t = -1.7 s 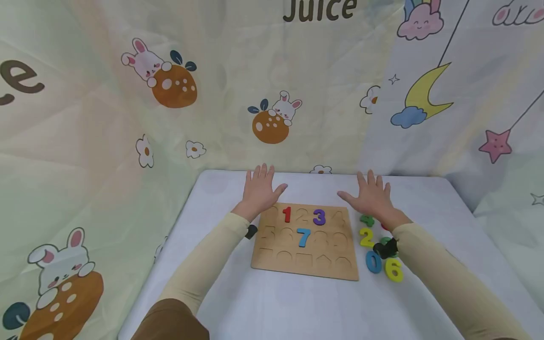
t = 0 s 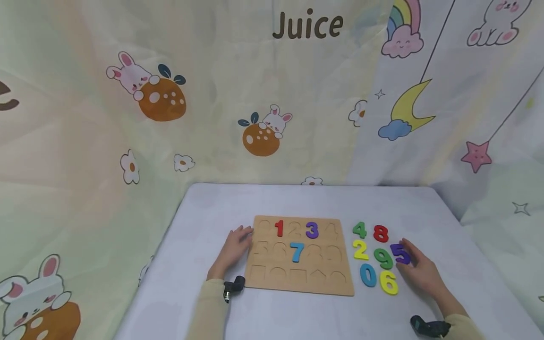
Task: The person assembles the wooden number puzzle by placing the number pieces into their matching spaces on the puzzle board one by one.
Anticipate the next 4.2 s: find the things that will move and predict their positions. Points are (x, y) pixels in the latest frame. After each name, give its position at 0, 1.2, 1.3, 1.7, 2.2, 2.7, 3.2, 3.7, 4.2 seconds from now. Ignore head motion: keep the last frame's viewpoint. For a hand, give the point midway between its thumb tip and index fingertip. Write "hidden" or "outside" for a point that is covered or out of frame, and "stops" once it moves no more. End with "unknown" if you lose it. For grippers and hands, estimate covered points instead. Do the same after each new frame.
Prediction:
purple number 5 piece: (400, 253) (387, 246) (381, 246) (350, 246) (323, 249) (301, 250) (294, 249) (281, 248) (270, 251)
right hand: (404, 251) (390, 245) (384, 244) (353, 246) (324, 249) (302, 249) (293, 248) (280, 248) (268, 250)

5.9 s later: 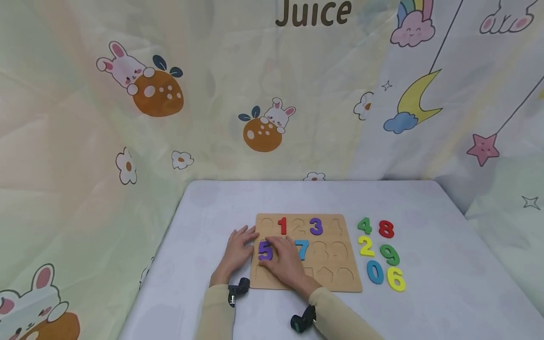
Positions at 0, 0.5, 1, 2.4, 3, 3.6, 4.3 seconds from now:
right hand: (263, 251) (264, 249) (266, 248) (313, 245) (330, 244) (338, 241) (367, 239)

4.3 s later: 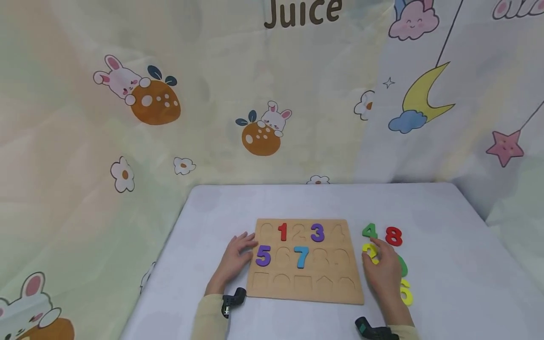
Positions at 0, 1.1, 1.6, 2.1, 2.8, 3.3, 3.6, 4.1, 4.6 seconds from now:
yellow number 2 piece: (371, 253) (369, 254) (367, 253) (367, 249) (346, 249) (329, 243) (320, 237) (312, 235) (306, 231)
right hand: (370, 247) (368, 254) (368, 253) (368, 249) (348, 249) (329, 242) (319, 237) (312, 233) (306, 230)

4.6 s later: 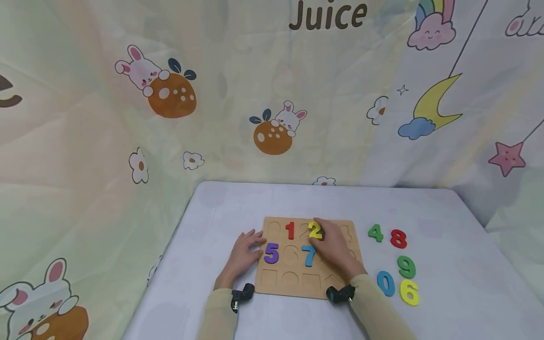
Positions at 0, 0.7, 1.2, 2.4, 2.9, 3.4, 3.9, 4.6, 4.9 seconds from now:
right hand: (315, 229) (308, 229) (307, 229) (319, 229) (341, 233) (362, 233) (374, 232) stops

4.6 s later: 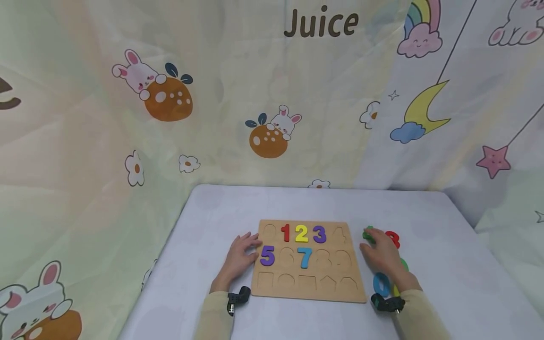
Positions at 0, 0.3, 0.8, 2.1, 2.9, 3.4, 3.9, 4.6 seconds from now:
green number 4 piece: (369, 235) (369, 236) (369, 236) (366, 240) (336, 249) stops
right hand: (367, 238) (368, 238) (369, 238) (366, 241) (339, 250) (335, 253) (335, 255) (336, 250)

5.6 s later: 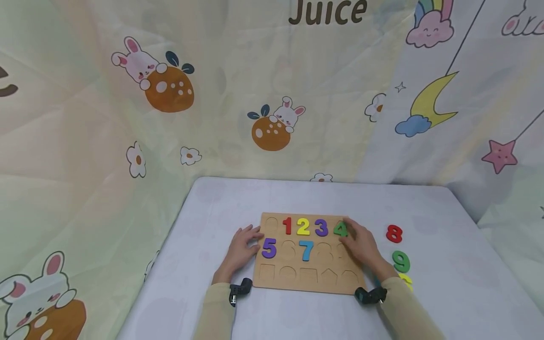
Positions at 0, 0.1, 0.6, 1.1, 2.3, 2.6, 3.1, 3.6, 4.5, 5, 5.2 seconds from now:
red number 8 piece: (394, 233) (394, 233) (394, 233) (394, 233) (394, 233) (394, 234) (393, 235) (390, 235) (348, 241) (338, 248) (336, 249)
right hand: (346, 228) (346, 228) (346, 226) (348, 226) (404, 236) (402, 238) (400, 236) (396, 235) (352, 240) (342, 248) (340, 249)

